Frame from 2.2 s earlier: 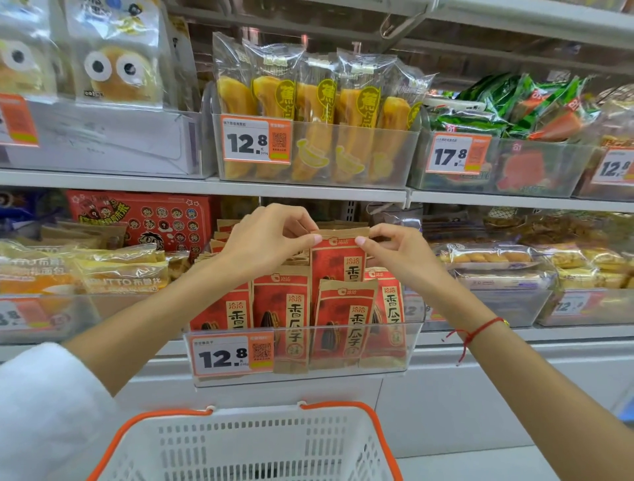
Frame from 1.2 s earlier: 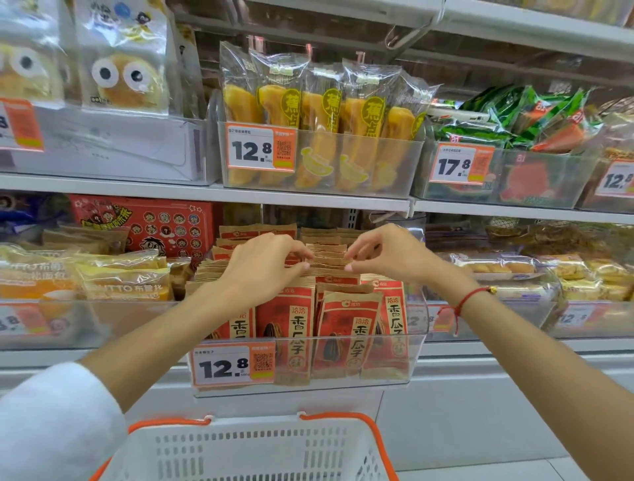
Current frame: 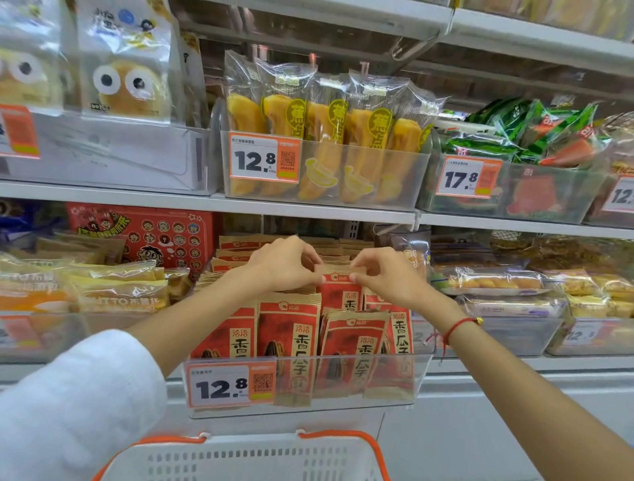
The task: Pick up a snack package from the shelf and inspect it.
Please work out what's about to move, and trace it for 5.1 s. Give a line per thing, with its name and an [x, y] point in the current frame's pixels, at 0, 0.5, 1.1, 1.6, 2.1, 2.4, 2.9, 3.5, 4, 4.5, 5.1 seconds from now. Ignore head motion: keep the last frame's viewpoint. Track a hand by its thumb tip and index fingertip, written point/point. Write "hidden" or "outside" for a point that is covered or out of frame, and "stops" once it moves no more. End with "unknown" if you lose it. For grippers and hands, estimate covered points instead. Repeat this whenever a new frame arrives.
red sunflower seed packet: [340, 295] [351, 258] [312, 263] [267, 283] [300, 314] [309, 324] [281, 292] [266, 310] [284, 281] [318, 325] [282, 293]
left hand: [332, 276]/[324, 266] [329, 242]/[328, 240] [290, 265]/[289, 245] [239, 285]/[242, 273] [281, 330]/[277, 289] [288, 337]/[286, 299] [272, 317]/[263, 287] [262, 316]/[266, 284] [261, 300]/[255, 276] [288, 323]/[288, 291] [256, 302]/[251, 278]
right hand: [346, 276]/[347, 274] [353, 259]/[351, 248] [324, 245]/[320, 238] [284, 324]/[300, 271] [327, 284]/[329, 271] [337, 283]/[340, 275] [310, 305]/[313, 282] [279, 351]/[277, 293] [265, 346]/[320, 279] [342, 284]/[347, 268] [321, 302]/[323, 279]

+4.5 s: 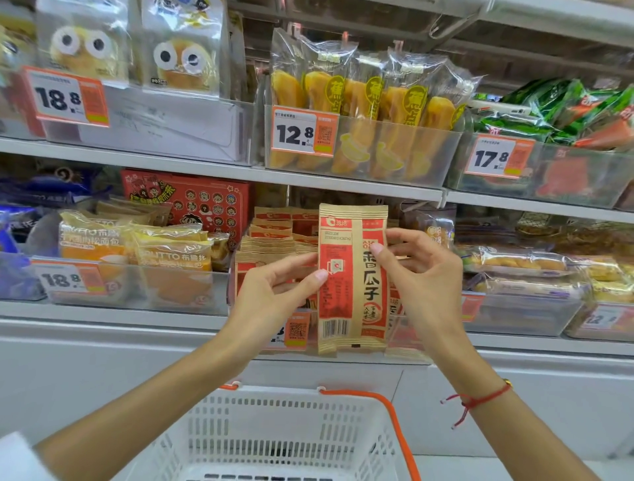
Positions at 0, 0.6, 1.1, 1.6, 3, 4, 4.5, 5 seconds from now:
red sunflower seed packet: [353, 278] [322, 249] [321, 242] [326, 248] [369, 236] [372, 263] [367, 259] [362, 255]
left hand: [327, 273]/[329, 245] [300, 254]/[295, 235] [310, 255]/[297, 237] [297, 242]/[301, 229] [349, 212]/[351, 220] [365, 237]/[363, 239] [352, 239]/[354, 233] [349, 238]/[350, 224]
right hand: [375, 244]/[380, 231] [356, 259]/[358, 238] [309, 292]/[353, 227] [347, 267]/[323, 271] [381, 247]/[377, 244] [382, 249]/[381, 247] [379, 249]/[378, 249] [361, 237]/[362, 235]

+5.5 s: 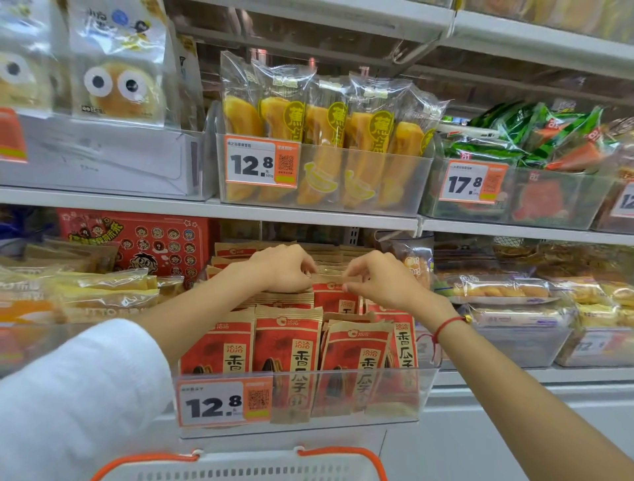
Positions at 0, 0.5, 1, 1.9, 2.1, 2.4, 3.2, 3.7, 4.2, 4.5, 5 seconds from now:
red sunflower seed packet: [332, 277] [343, 245] [300, 243] [310, 360] [306, 363] [272, 317] [270, 293] [246, 327] [269, 294] [300, 339] [314, 348]
left hand: [316, 280]/[320, 268] [330, 244]/[326, 238] [279, 265]/[280, 233] [281, 366]/[285, 341] [277, 364]/[286, 349] [244, 322]/[249, 310] [257, 326]/[240, 287] [258, 335]/[254, 294] [247, 312]/[236, 286] [266, 330]/[265, 298] [285, 350]/[284, 313]
right hand: [339, 285]/[339, 281] [357, 244]/[370, 212] [326, 256]/[334, 234] [340, 291]/[343, 291] [339, 292]/[339, 286] [317, 309]/[313, 301] [303, 317]/[309, 290] [269, 385]/[279, 354] [260, 359]/[318, 268] [319, 302]/[326, 287] [343, 291]/[348, 278]

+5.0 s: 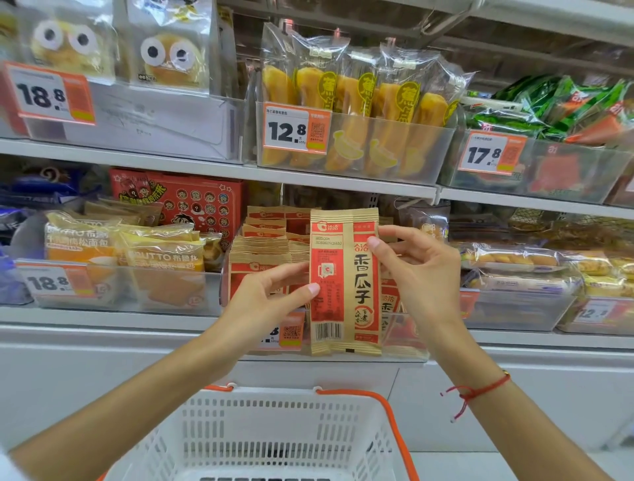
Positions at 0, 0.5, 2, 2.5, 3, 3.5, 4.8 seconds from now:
red sunflower seed packet: [345, 282] [314, 244] [337, 231] [368, 181] [366, 221] [367, 232] [363, 240]
left hand: [321, 283]/[321, 252] [291, 253]/[286, 230] [314, 236]/[305, 220] [349, 187]/[344, 181] [336, 204]/[339, 199] [349, 208]/[348, 209] [351, 218]/[350, 217]
right hand: [370, 238]/[375, 227] [341, 260]/[345, 231] [384, 229]/[375, 220] [385, 168]/[386, 149] [378, 221]/[381, 216] [382, 236]/[384, 233] [398, 260]/[387, 254]

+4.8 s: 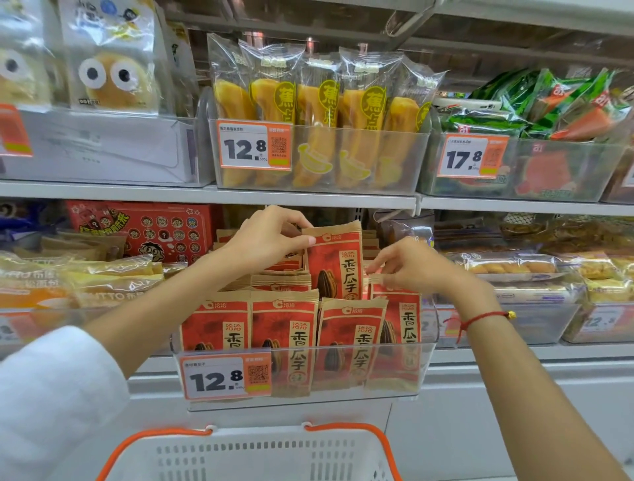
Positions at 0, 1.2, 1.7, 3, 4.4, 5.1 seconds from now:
red sunflower seed packet: [335, 263] [330, 263] [326, 233] [339, 271] [333, 289] [339, 292]
left hand: [320, 239]/[319, 238] [314, 242]/[317, 242] [306, 206]/[313, 204] [322, 245]/[329, 240] [323, 259]/[323, 252] [313, 250]/[312, 246]
right hand: [378, 280]/[365, 275] [346, 262]/[360, 242] [359, 310]/[347, 308] [361, 248]/[348, 252] [344, 307]/[351, 312] [331, 275]/[344, 252]

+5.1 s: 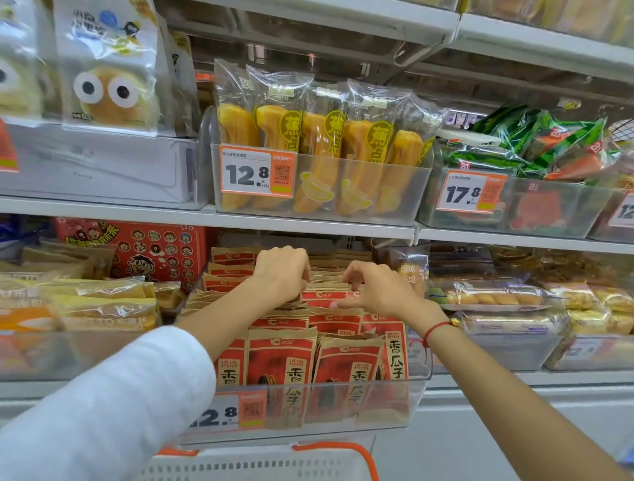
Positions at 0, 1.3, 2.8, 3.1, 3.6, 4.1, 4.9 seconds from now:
red sunflower seed packet: [326, 296] [300, 247] [271, 338] [260, 321] [248, 357] [250, 339] [297, 379]
left hand: [310, 276]/[309, 271] [286, 259]/[282, 230] [241, 357]/[242, 328] [237, 354]/[233, 313] [260, 391]/[244, 319] [245, 361]/[241, 330] [267, 380]/[276, 351]
right hand: [328, 304]/[341, 278] [324, 269]/[325, 247] [295, 361]/[302, 325] [285, 367]/[298, 329] [267, 415]/[263, 361] [239, 427]/[296, 325] [322, 338]/[326, 318]

